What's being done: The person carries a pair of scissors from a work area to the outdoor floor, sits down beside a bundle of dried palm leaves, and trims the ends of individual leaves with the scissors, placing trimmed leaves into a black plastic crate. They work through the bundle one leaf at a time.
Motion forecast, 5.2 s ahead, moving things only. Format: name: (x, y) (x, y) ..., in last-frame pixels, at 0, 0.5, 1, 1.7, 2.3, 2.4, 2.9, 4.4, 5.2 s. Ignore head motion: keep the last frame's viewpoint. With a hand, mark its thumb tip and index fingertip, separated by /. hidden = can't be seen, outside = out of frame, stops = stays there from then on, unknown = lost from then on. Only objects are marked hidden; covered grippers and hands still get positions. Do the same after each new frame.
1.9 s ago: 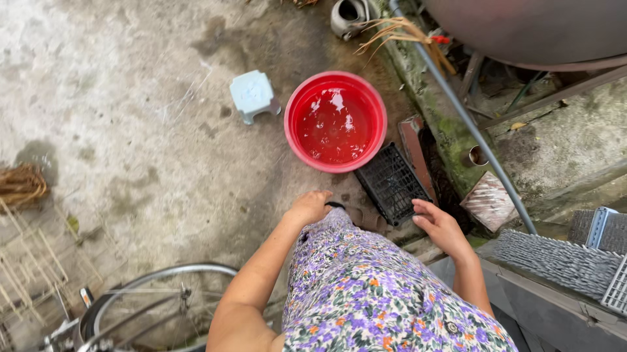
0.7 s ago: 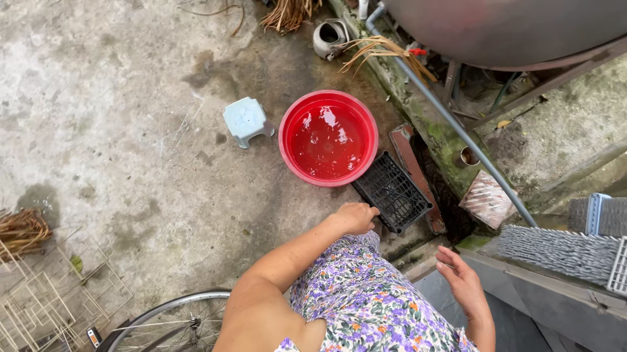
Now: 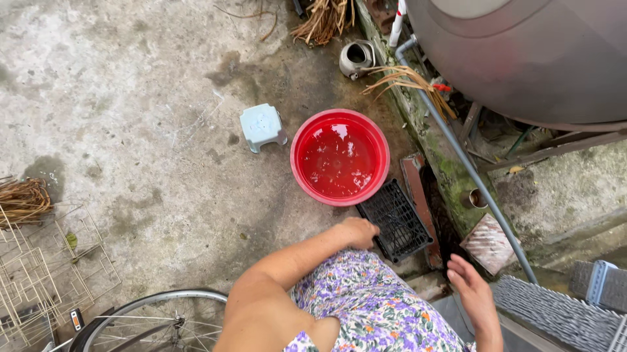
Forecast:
tied bundle of dried palm leaves: (22, 201) (22, 201) (22, 201) (22, 201) (22, 201) (22, 201) (22, 201) (11, 238) outside
left hand: (369, 244)/(376, 235) (378, 232)/(380, 221) (369, 286)/(374, 273) (311, 291)/(309, 271) (186, 254)/(180, 244) (188, 248)/(183, 238) (104, 197)/(98, 195) (37, 160)/(50, 171) (55, 131)/(65, 144)
right hand: (449, 270)/(451, 252) (447, 279)/(447, 263) (435, 316)/(434, 295) (369, 257)/(363, 241) (217, 199)/(209, 192) (208, 193)/(199, 188) (107, 120)/(101, 120) outside outside

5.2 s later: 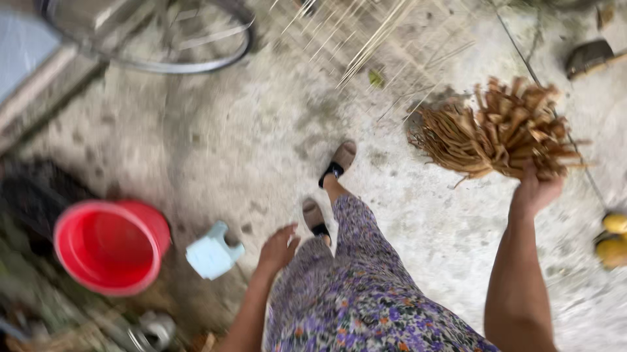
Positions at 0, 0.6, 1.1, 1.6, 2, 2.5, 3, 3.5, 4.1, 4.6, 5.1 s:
tied bundle of dried palm leaves: (495, 135) (368, 174) (282, 172) (212, 178) (212, 178) (212, 178) (212, 178) hidden hidden hidden hidden
left hand: (300, 237)/(297, 221) (341, 274)/(300, 239) (259, 281)/(227, 266) (286, 298)/(285, 269) (219, 310)/(211, 288) (126, 295)/(117, 280) (3, 283)/(3, 271) outside outside outside outside
right hand: (531, 153)/(547, 147) (390, 229)/(397, 213) (299, 292)/(300, 262) (326, 275)/(331, 268) (284, 242)/(284, 238) (142, 230)/(143, 218) (39, 188)/(40, 178) outside outside outside outside

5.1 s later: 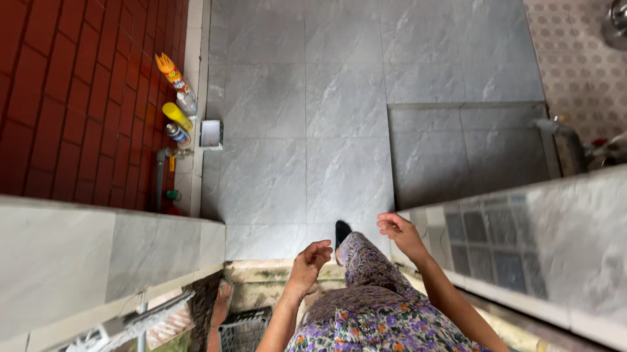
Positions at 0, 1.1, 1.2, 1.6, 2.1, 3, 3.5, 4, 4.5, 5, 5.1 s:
left hand: (328, 254)/(330, 242) (260, 24)/(262, 21) (266, 7)/(269, 4) outside outside outside outside outside outside outside outside
right hand: (382, 225)/(376, 214) (358, 18)/(356, 18) (358, 17)/(357, 19) outside outside outside outside outside outside outside outside

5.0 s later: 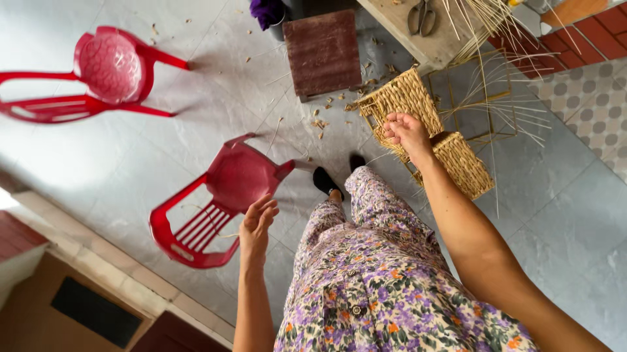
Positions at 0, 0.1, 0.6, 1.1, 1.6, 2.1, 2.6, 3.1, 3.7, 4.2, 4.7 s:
large scissors with gold-tipped handles: (422, 17) (422, 17) (422, 17) (420, 10) (350, 42) outside outside outside outside outside outside
left hand: (272, 203)/(270, 189) (266, 188)/(264, 176) (293, 152)/(292, 152) (292, 149)/(292, 150) (267, 135)/(266, 132) (141, 62)/(144, 54) (123, 5)/outside outside outside outside unknown
right hand: (385, 114)/(381, 107) (388, 96)/(385, 89) (388, 7)/outside (398, 0)/outside (324, 14)/(322, 19) outside outside outside outside outside outside

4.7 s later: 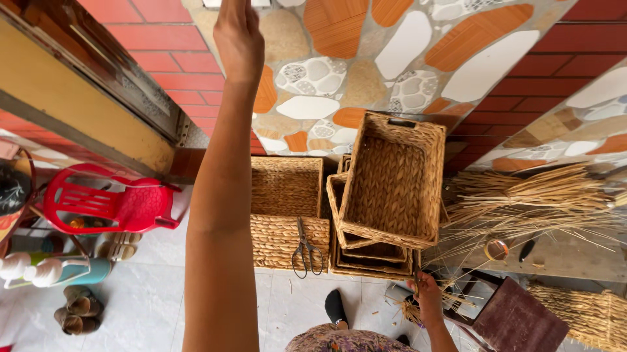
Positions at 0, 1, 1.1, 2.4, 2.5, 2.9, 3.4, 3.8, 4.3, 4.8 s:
large scissors with gold-tipped handles: (416, 274) (456, 331) (456, 332) outside outside outside outside outside outside outside
right hand: (415, 270)/(413, 268) outside/(457, 334) outside/(458, 335) outside outside outside outside outside outside outside

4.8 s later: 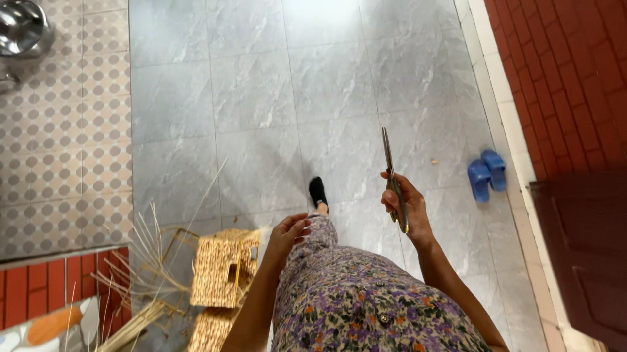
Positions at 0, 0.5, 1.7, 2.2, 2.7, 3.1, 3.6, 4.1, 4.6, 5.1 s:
large scissors with gold-tipped handles: (393, 181) (420, 63) outside outside outside outside outside outside outside outside
left hand: (305, 214)/(309, 209) (337, 52)/(342, 53) outside outside outside outside outside outside outside outside
right hand: (384, 191)/(384, 175) (412, 58)/(408, 60) outside outside outside outside outside outside outside outside

